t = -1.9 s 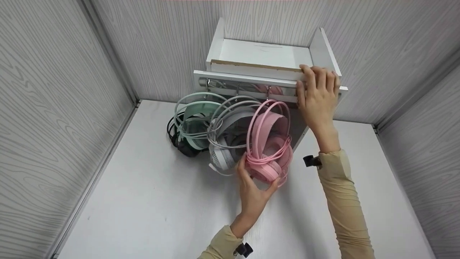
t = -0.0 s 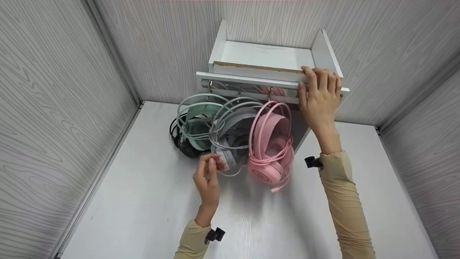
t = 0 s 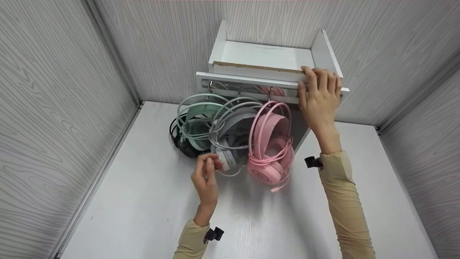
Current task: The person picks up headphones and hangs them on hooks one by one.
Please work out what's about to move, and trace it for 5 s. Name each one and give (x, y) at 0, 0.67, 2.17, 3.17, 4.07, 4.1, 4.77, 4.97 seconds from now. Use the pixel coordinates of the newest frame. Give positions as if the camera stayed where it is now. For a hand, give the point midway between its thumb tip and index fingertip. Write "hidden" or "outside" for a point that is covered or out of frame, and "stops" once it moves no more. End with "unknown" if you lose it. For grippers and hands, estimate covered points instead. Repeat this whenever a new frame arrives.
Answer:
black headphones: (184, 142) (184, 142) (182, 138) (169, 134) (150, 139) (150, 139) (131, 142) (127, 143)
left hand: (211, 154) (171, 144) (179, 137) (162, 138) (141, 148) (140, 149) (122, 154) (118, 157)

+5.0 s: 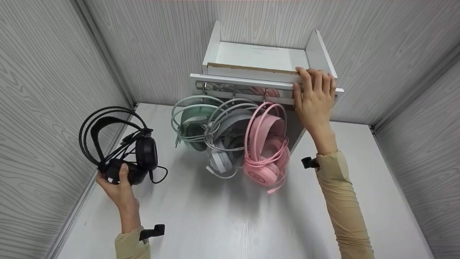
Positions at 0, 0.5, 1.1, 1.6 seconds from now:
black headphones: (120, 147) (123, 147) (132, 143) hidden
left hand: (112, 161) (113, 164) (122, 162) unknown

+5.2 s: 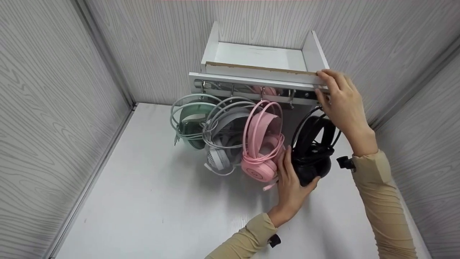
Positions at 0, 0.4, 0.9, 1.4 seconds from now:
black headphones: (314, 147) (313, 144) (309, 142) (307, 140)
right hand: (314, 77) (304, 77) (302, 79) unknown

